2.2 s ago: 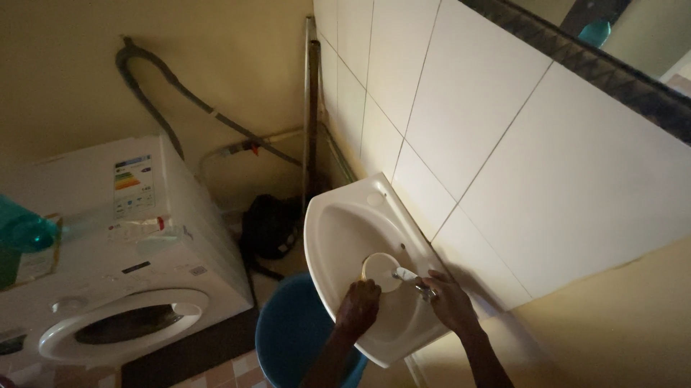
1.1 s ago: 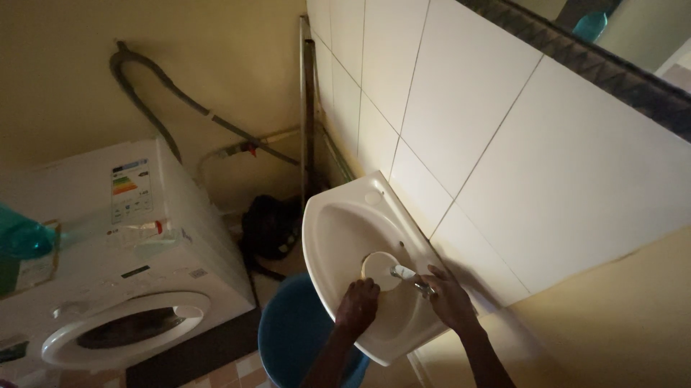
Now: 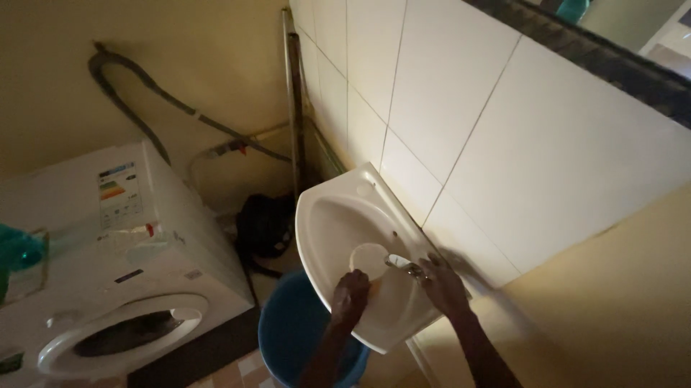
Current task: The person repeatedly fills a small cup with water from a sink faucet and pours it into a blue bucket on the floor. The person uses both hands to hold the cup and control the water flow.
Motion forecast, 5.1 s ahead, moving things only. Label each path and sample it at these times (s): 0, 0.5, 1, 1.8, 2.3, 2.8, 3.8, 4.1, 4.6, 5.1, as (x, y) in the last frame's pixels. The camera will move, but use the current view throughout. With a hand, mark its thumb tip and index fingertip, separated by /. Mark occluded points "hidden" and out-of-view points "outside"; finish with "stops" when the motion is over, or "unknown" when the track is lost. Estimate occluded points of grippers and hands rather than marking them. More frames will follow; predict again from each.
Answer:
small yellow plastic cup: (369, 266) (330, 260) (285, 318) (273, 346) (227, 319) (352, 258) (383, 270) (380, 265) stops
left hand: (367, 283)/(364, 290) (328, 289)/(330, 284) (285, 333)/(282, 338) (314, 337)/(307, 335) (284, 291)/(277, 292) (365, 284)/(368, 282) (378, 292)/(379, 292) stops
right hand: (420, 276)/(419, 260) (408, 268)/(440, 271) (412, 269)/(443, 274) (422, 272)/(445, 273) (420, 272)/(439, 274) (410, 270)/(431, 269) (419, 274)/(434, 268) (425, 281)/(440, 275) stops

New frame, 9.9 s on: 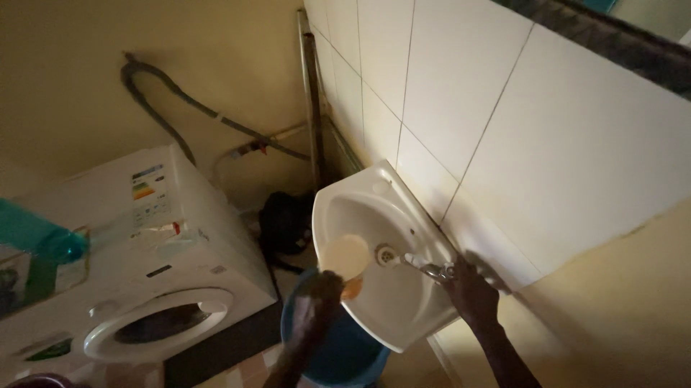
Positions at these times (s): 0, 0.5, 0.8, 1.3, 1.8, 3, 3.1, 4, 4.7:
small yellow plastic cup: (345, 264) (296, 325) (281, 343) (266, 342) (348, 253) (388, 259) stops
left hand: (337, 288)/(337, 296) (307, 336)/(301, 334) (317, 332)/(312, 333) (321, 326)/(306, 325) (359, 275)/(364, 270) (382, 285)/(384, 284) stops
right hand: (444, 277)/(456, 255) (451, 279)/(450, 264) (444, 278)/(452, 262) (444, 280)/(454, 275) (452, 276)/(454, 261) (446, 276)/(448, 268) (448, 275)/(448, 260) stops

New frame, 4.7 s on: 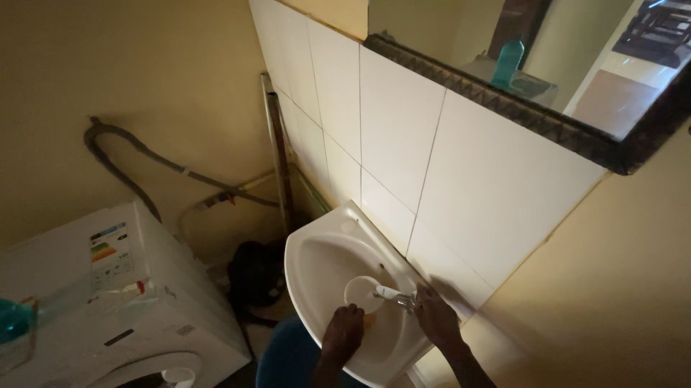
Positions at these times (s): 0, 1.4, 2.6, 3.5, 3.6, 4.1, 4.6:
small yellow plastic cup: (364, 297) (365, 297) (366, 298) (350, 298) (342, 295) (279, 353) outside
left hand: (358, 325)/(361, 324) (357, 325)/(362, 319) (358, 325)/(363, 322) (351, 319)/(352, 322) (343, 318)/(345, 324) (276, 380)/outside outside
right hand: (416, 302)/(415, 288) (417, 299)/(417, 286) (415, 305)/(417, 287) (404, 298)/(426, 310) (398, 301)/(427, 308) (399, 301)/(425, 307) (406, 295)/(433, 308)

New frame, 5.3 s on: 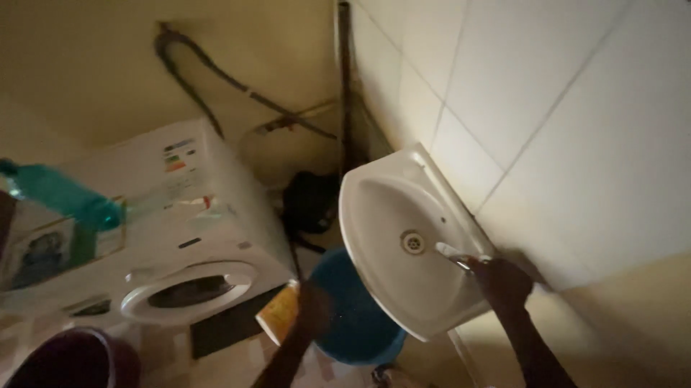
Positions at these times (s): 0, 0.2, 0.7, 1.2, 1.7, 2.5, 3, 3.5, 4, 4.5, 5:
small yellow plastic cup: (281, 313) (308, 248) (420, 247) stops
chrome faucet handle: (486, 267) (482, 260) (473, 262) stops
left hand: (343, 277)/(341, 272) (336, 269)/(336, 264) (406, 264)/(412, 267) (409, 276)/(410, 276) (410, 277)/(412, 273) stops
right hand: (477, 252)/(502, 277) (463, 251)/(482, 267) (457, 260)/(480, 259) (464, 259)/(474, 244) (463, 267)/(475, 244) (462, 268)/(473, 250) (464, 266)/(472, 252) (466, 265)/(470, 247) (464, 267)/(466, 252) (466, 267)/(465, 258) (463, 261)/(470, 254)

